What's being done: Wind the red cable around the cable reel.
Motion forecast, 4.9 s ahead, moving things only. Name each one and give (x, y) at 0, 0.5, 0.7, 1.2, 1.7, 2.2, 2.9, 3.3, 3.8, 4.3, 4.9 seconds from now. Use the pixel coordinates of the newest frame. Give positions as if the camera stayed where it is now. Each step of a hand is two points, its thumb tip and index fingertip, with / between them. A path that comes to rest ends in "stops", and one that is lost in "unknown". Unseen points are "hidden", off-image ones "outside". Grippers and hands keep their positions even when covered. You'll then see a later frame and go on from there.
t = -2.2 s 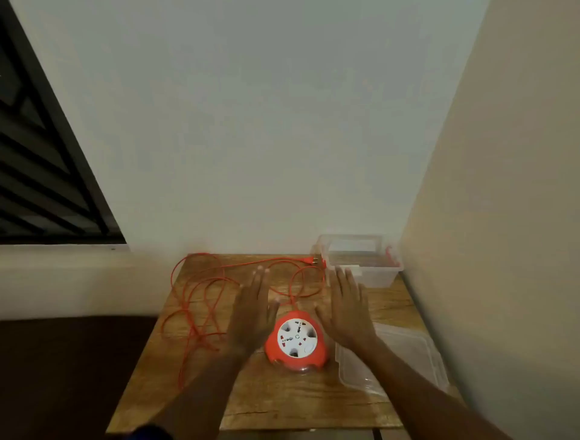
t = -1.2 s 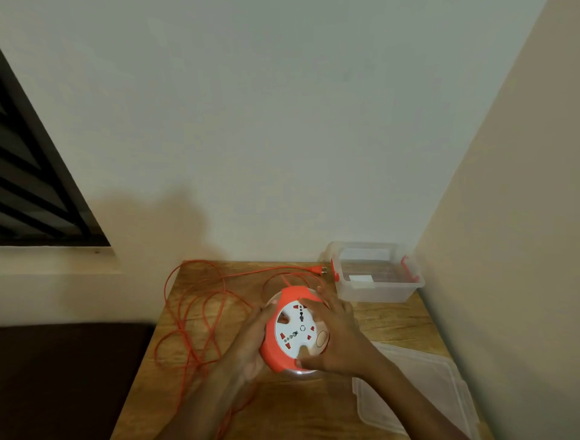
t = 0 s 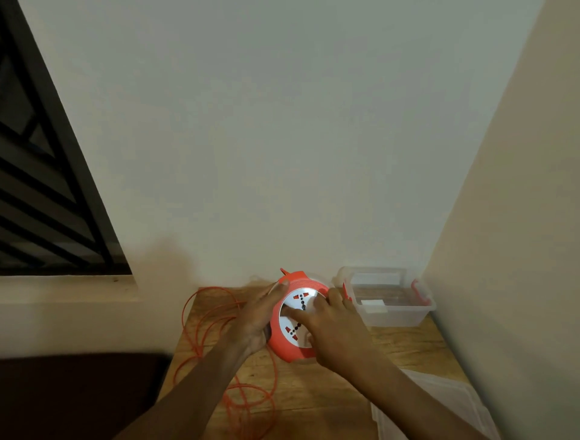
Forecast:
red and white cable reel: (302, 317) (313, 313) (308, 311) (300, 308) (304, 301) (304, 297) (304, 301) (313, 301) (309, 300) (316, 301) (307, 304)
red cable with plug: (228, 377) (227, 375) (231, 384) stops
left hand: (288, 282)/(294, 284) (295, 278)/(304, 280) (293, 276)/(301, 278) (284, 272)/(292, 276) (291, 266)/(300, 267) (286, 263)/(297, 269) (294, 265)/(304, 273) (300, 266)/(308, 273) stops
right hand: (308, 341)/(287, 300) (294, 305)/(319, 283) (299, 317)/(310, 294) (314, 337)/(287, 301) (295, 298)/(308, 276) (305, 326)/(285, 303) (302, 322)/(287, 285) (303, 310)/(313, 284) (316, 319)/(289, 301) (303, 306)/(315, 274) (324, 321)/(290, 308)

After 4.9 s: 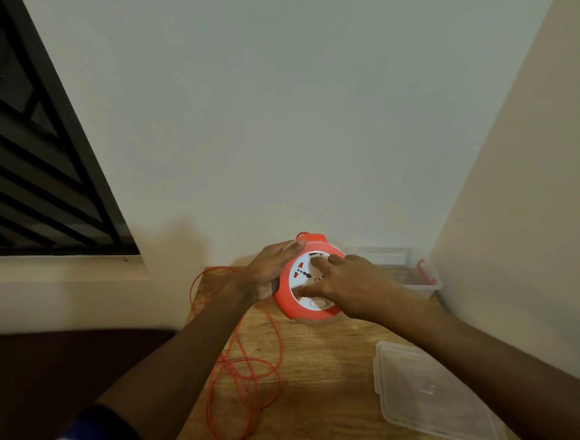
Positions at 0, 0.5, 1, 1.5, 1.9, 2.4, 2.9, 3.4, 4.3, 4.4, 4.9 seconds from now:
red and white cable reel: (311, 279) (316, 271) (312, 269) (313, 265) (317, 267) (313, 270) (316, 260) (313, 258) (309, 259) (311, 258) (312, 246)
left hand: (304, 242)/(312, 249) (304, 238)/(312, 243) (302, 235)/(313, 240) (303, 231)/(314, 236) (305, 232)/(314, 237) (306, 234)/(314, 237) (299, 226)/(306, 233) (302, 223)/(312, 228) (295, 225)/(307, 230) (298, 224)/(307, 227) (298, 216)/(305, 218)
right hand: (327, 296)/(294, 283) (307, 270)/(317, 244) (331, 292)/(297, 273) (303, 283)/(306, 245) (324, 277)/(321, 253) (322, 292)/(293, 264) (309, 273)/(317, 240) (320, 271)/(290, 251) (325, 276)/(295, 255) (327, 270)/(296, 241) (305, 239)/(321, 226)

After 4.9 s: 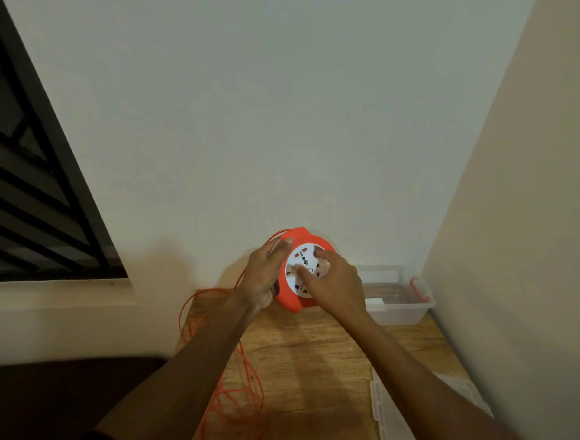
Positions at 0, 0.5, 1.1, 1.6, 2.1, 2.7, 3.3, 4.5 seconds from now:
red and white cable reel: (306, 269) (302, 280) (307, 273) (306, 272) (303, 277) (302, 271) (305, 266) (295, 263)
red cable with plug: (234, 386) (227, 383) (230, 384) (242, 373) (237, 375) (242, 366) (243, 369) (240, 380)
left hand: (292, 239)/(299, 240) (288, 245)/(297, 249) (291, 241)/(298, 242) (289, 240)/(296, 242) (290, 242)/(300, 245) (288, 237)/(298, 239) (285, 236)/(291, 237) (276, 233)/(282, 232)
right hand: (299, 263)/(314, 248) (323, 298)/(296, 277) (300, 292)/(291, 253) (310, 282)/(316, 256) (329, 299)/(306, 293) (312, 285)/(282, 263) (314, 274)/(310, 254) (289, 261)/(304, 238)

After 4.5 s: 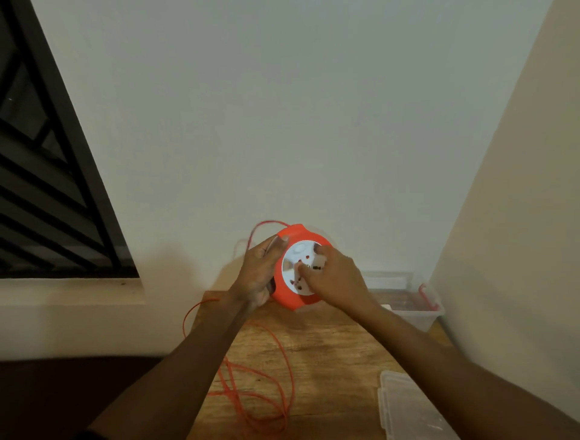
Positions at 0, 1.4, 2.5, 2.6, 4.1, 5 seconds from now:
red and white cable reel: (305, 267) (293, 275) (293, 280) (292, 278) (290, 272) (304, 274)
red cable with plug: (249, 381) (247, 378) (245, 380) (244, 380) (247, 379) (263, 377)
left hand: (287, 236)/(293, 235) (281, 241)/(290, 244) (279, 246)/(290, 251) (278, 242)/(288, 246) (279, 239)/(286, 242) (290, 240)/(297, 242)
right hand: (300, 264)/(314, 242) (303, 294)/(277, 263) (301, 289)/(270, 276) (300, 288)/(272, 267) (297, 287)/(273, 263) (318, 289)/(294, 282)

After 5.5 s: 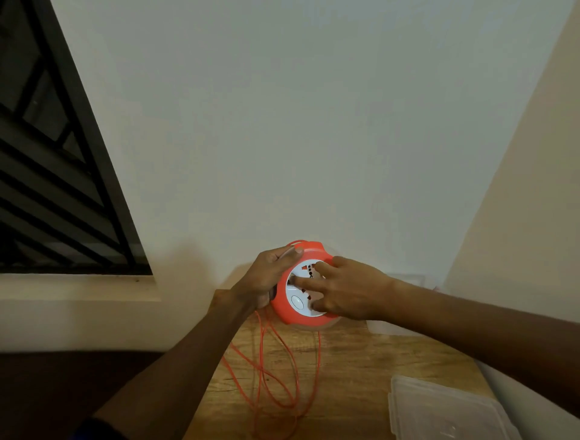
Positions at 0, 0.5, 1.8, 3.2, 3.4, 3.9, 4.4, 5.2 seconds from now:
red and white cable reel: (306, 284) (304, 281) (309, 266) (309, 265) (312, 273) (312, 272) (316, 264) (313, 280)
red cable with plug: (268, 376) (272, 370) (263, 376) (263, 364) (264, 365) (267, 364) (268, 362) (259, 363)
left hand: (299, 248)/(311, 253) (308, 243)/(314, 246) (292, 235)/(298, 235) (291, 233)/(301, 234) (301, 237)/(310, 238) (300, 236)/(310, 237) (295, 234)/(299, 235) (303, 245)/(311, 249)
right hand: (331, 300)/(317, 299) (328, 299)/(304, 292) (327, 286)/(301, 269) (324, 288)/(305, 276) (325, 302)/(303, 275) (299, 276)/(309, 243) (318, 252)/(331, 244) (336, 299)/(300, 292)

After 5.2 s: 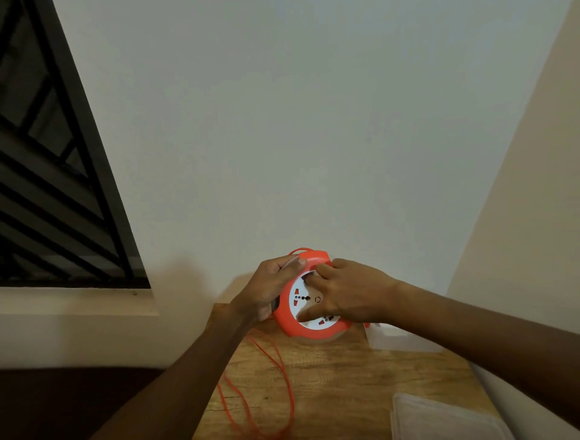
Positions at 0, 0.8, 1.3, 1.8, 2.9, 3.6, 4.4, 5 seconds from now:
red and white cable reel: (313, 295) (313, 267) (321, 266) (305, 274) (300, 272) (300, 265) (309, 271) (298, 270)
red cable with plug: (258, 381) (276, 363) (283, 343) (279, 344) (276, 340) (280, 339) (283, 345) (270, 352)
left hand: (303, 259)/(310, 263) (289, 237)/(297, 237) (294, 235)/(303, 235) (284, 241)/(292, 242) (281, 239)/(290, 242) (271, 236)/(279, 235) (290, 235)/(297, 233) (275, 235)/(286, 237)
right hand: (335, 314)/(299, 307) (311, 281)/(297, 244) (305, 273)/(321, 246) (327, 298)/(295, 280) (304, 288)/(286, 258) (315, 285)/(294, 272) (283, 264)/(303, 246) (317, 287)/(301, 277)

